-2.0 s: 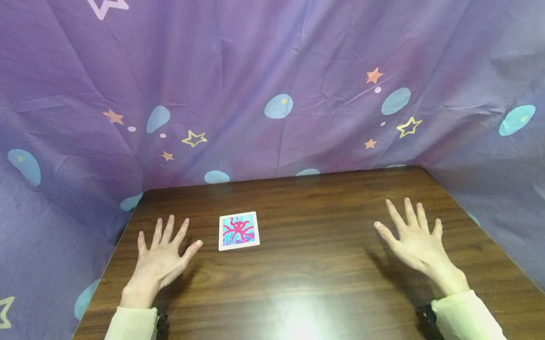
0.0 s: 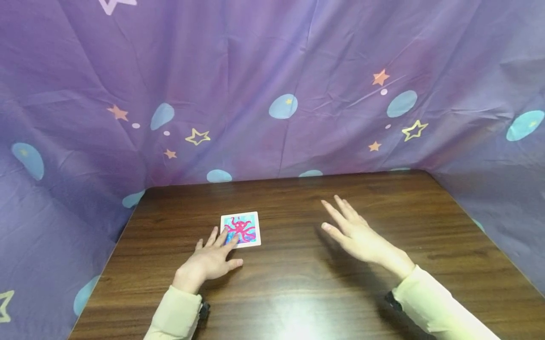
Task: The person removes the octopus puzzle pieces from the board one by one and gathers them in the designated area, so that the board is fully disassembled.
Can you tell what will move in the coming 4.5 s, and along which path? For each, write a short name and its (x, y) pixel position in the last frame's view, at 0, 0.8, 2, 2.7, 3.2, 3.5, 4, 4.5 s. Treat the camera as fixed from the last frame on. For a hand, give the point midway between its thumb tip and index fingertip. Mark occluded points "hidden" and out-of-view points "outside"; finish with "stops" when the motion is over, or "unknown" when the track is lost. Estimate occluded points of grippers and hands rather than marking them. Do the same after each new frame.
right hand: (330, 211) (272, 222) (241, 219) (239, 221) (239, 221) (239, 222) (238, 221) (240, 217)

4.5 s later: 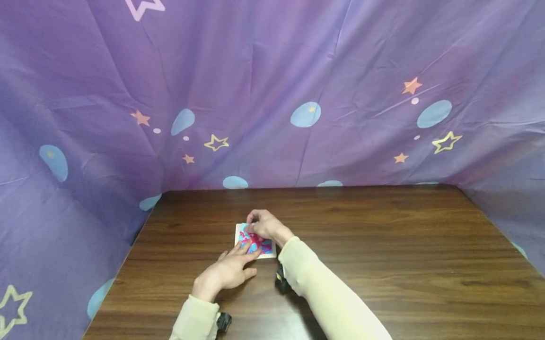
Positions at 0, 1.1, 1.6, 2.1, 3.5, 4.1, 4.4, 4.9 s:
blue and pink corner puzzle piece: (247, 230) (287, 208) (304, 213) (312, 218) stops
right hand: (256, 226) (296, 202) (313, 207) (320, 212) (322, 204) (301, 204) (289, 209) (265, 224)

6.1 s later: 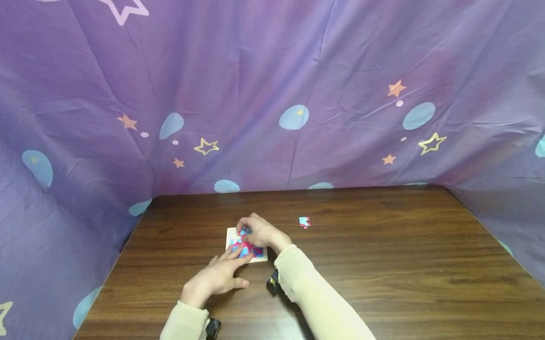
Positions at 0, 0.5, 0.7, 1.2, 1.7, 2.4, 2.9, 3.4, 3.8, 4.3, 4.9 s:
octopus head edge puzzle piece: (244, 232) (246, 232) (246, 232) (250, 230) (282, 213) (324, 209) (331, 218) (329, 222) stops
right hand: (249, 235) (253, 233) (253, 232) (261, 224) (292, 208) (333, 204) (340, 212) (338, 215) (336, 215) (333, 211) (329, 209)

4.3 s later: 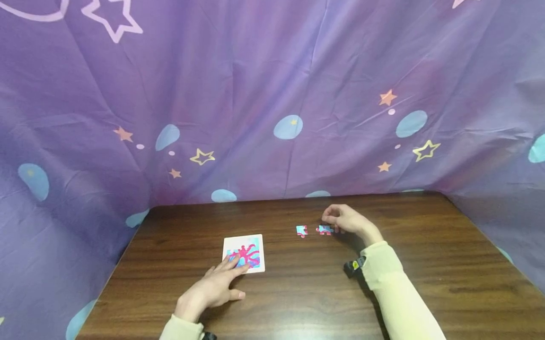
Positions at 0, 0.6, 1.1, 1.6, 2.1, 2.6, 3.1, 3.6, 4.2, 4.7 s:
right hand: (330, 218) (325, 216) (302, 226) (278, 235) (263, 240) (260, 246) (262, 248) (262, 244) stops

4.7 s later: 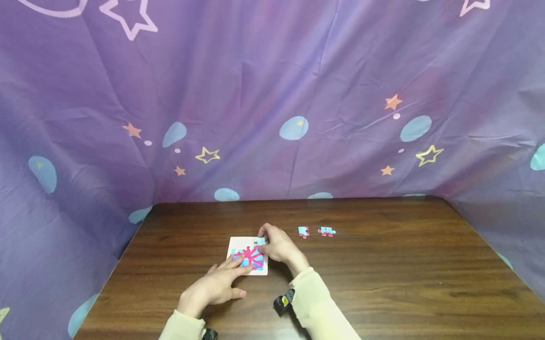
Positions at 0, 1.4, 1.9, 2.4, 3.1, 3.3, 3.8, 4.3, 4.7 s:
blue and pink corner puzzle piece: (260, 243) (294, 226) (333, 219) (353, 226) (353, 230) stops
right hand: (268, 241) (303, 220) (340, 213) (361, 218) (362, 223) (362, 222) (363, 215) (353, 208) (327, 208)

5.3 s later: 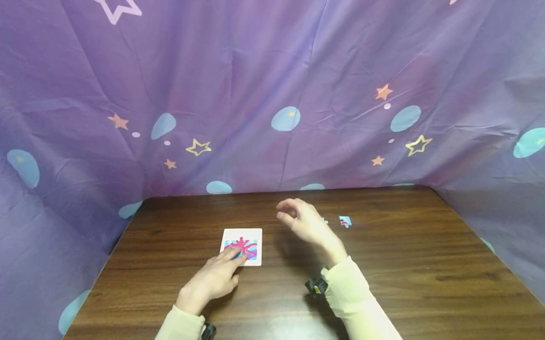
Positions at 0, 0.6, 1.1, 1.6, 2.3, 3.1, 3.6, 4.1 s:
pink tentacle edge puzzle piece: (230, 246) (230, 246) (230, 246) (231, 246) (231, 244) (259, 236) (289, 237) (300, 239)
right hand: (285, 211) (250, 233) (245, 244) (245, 240) (242, 238) (269, 230) (299, 232) (309, 234)

